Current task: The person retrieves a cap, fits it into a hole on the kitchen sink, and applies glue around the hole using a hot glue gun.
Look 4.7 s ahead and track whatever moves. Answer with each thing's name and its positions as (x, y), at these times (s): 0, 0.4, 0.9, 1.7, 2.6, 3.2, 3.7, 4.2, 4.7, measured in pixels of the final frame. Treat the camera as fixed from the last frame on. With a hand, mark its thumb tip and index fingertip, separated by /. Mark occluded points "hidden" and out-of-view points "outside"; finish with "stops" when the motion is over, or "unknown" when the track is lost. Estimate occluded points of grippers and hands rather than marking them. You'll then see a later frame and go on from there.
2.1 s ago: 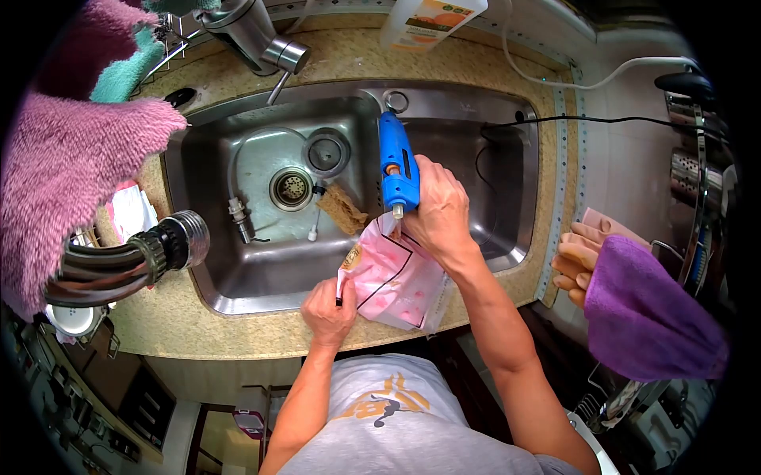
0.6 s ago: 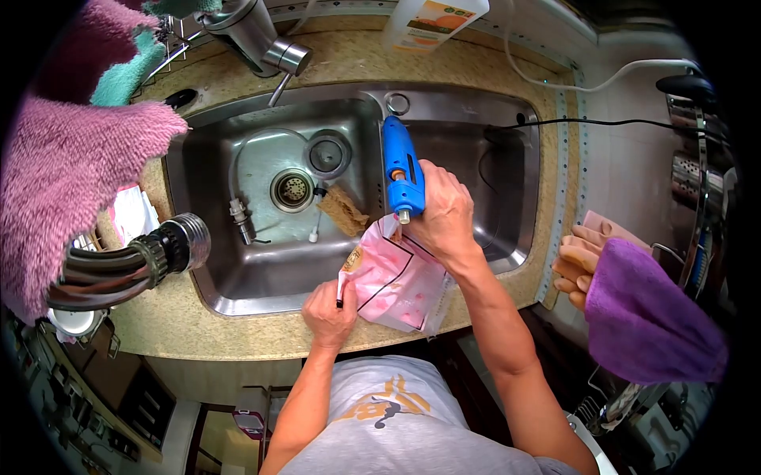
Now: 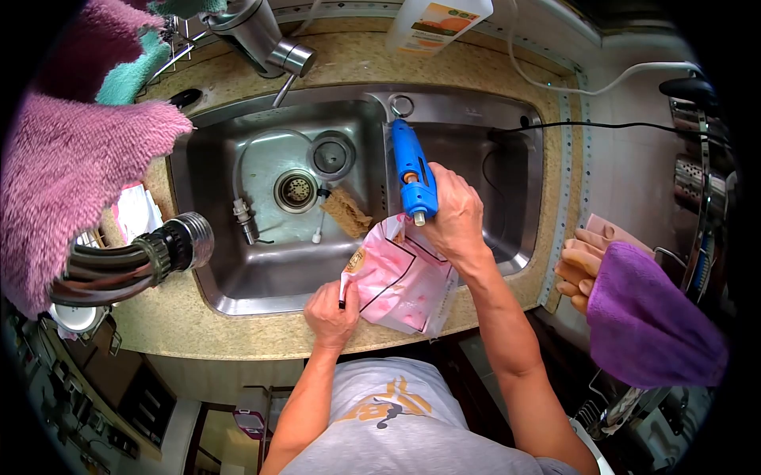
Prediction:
blue hot glue gun: (413, 172) (416, 172) (421, 173) (426, 173) (436, 168) (437, 167) (436, 166) stops
right hand: (415, 204)/(429, 167) (420, 202)/(430, 166) (430, 202)/(437, 166) (433, 198)/(440, 165) (445, 194)/(447, 163) (450, 194)/(447, 162) (450, 194)/(446, 163) (444, 193)/(445, 164) (440, 194)/(443, 165)

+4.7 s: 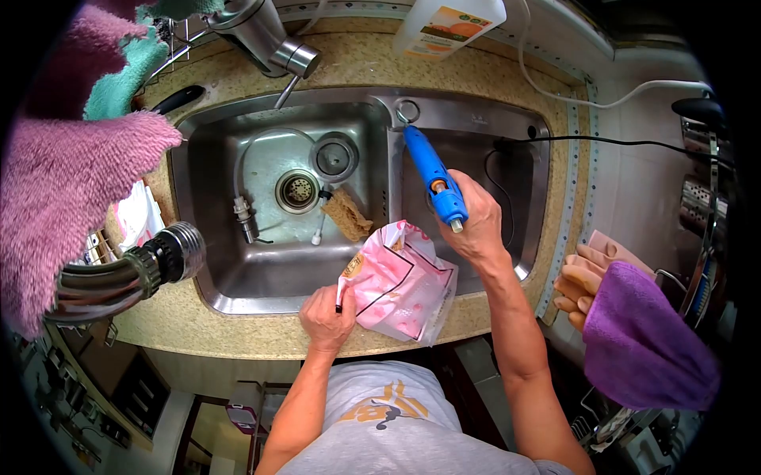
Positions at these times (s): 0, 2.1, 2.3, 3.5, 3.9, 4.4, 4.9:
blue hot glue gun: (434, 177) (455, 170) (459, 169) (463, 168) (466, 168) (469, 166) (477, 161)
right hand: (441, 203)/(445, 173) (448, 204)/(450, 181) (451, 202)/(453, 184) (448, 199)/(450, 196) (448, 196)/(452, 195) (451, 195)/(452, 192) (459, 191)/(457, 176)

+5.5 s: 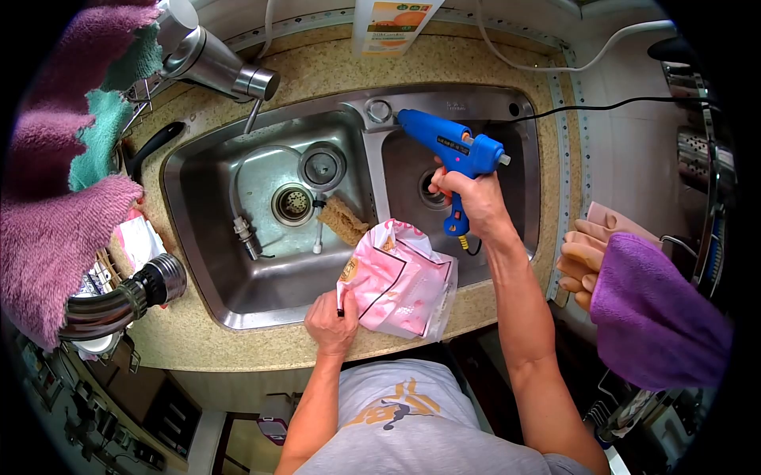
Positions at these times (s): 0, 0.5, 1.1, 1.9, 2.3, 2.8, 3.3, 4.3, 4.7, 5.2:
blue hot glue gun: (457, 145) (461, 139) (467, 126) (467, 113) (466, 105) (463, 97) (457, 91) (457, 88) (459, 91) (461, 93)
right hand: (440, 178)/(436, 163) (449, 169)/(442, 155) (460, 157)/(450, 145) (470, 142)/(455, 134) (470, 136)/(455, 128) (469, 127)/(456, 122) (469, 124)/(455, 115) (467, 120)/(457, 112) (471, 124)/(459, 115) (472, 127)/(459, 118)

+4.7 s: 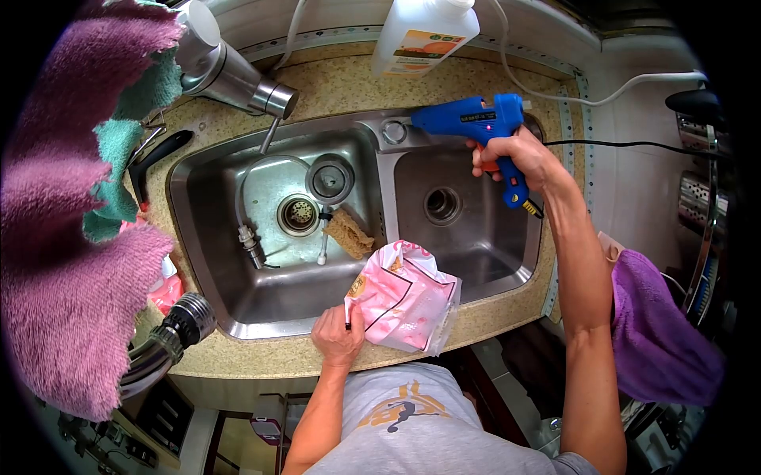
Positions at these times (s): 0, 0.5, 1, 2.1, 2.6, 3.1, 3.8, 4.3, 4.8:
blue hot glue gun: (478, 121) (480, 124) (479, 119) (467, 110) (457, 107) (453, 107) (451, 105) (448, 105) (443, 107)
right hand: (487, 157)/(475, 144) (489, 160)/(475, 148) (488, 151)/(476, 143) (480, 145)/(473, 136) (476, 146)/(470, 132) (475, 147)/(467, 122) (474, 147)/(463, 118) (470, 147)/(469, 127) (465, 147)/(465, 127)

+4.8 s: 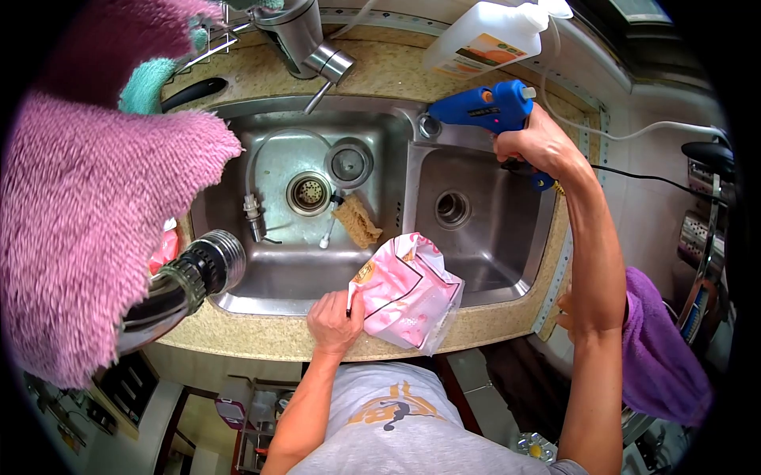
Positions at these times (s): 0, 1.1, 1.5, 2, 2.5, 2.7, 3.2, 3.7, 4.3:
blue hot glue gun: (489, 110) (486, 108) (484, 108) (481, 106) (480, 107) (478, 106) (475, 105) (474, 105) (458, 110)
right hand: (504, 151)/(504, 133) (505, 150)/(503, 130) (504, 150)/(502, 128) (502, 148)/(500, 123) (500, 151)/(501, 124) (500, 152)/(499, 125) (498, 152)/(497, 124) (499, 148)/(501, 127) (476, 144)/(489, 130)

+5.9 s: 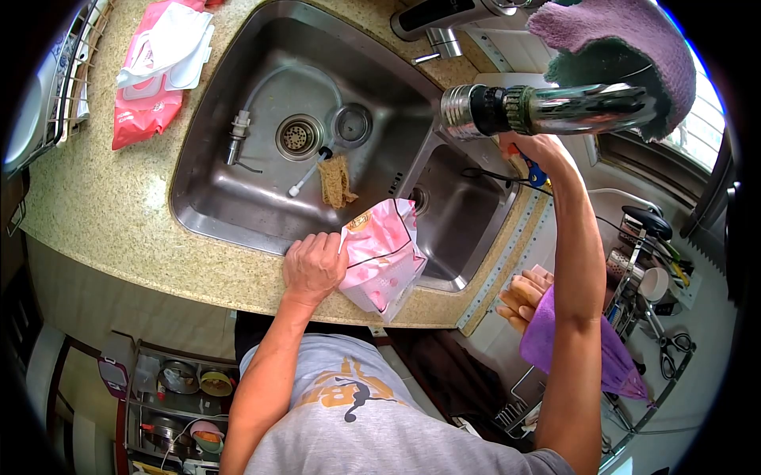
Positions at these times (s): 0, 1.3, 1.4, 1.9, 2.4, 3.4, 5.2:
blue hot glue gun: (535, 173) (534, 176) (534, 177) (534, 177) (532, 178) (508, 131) (507, 134)

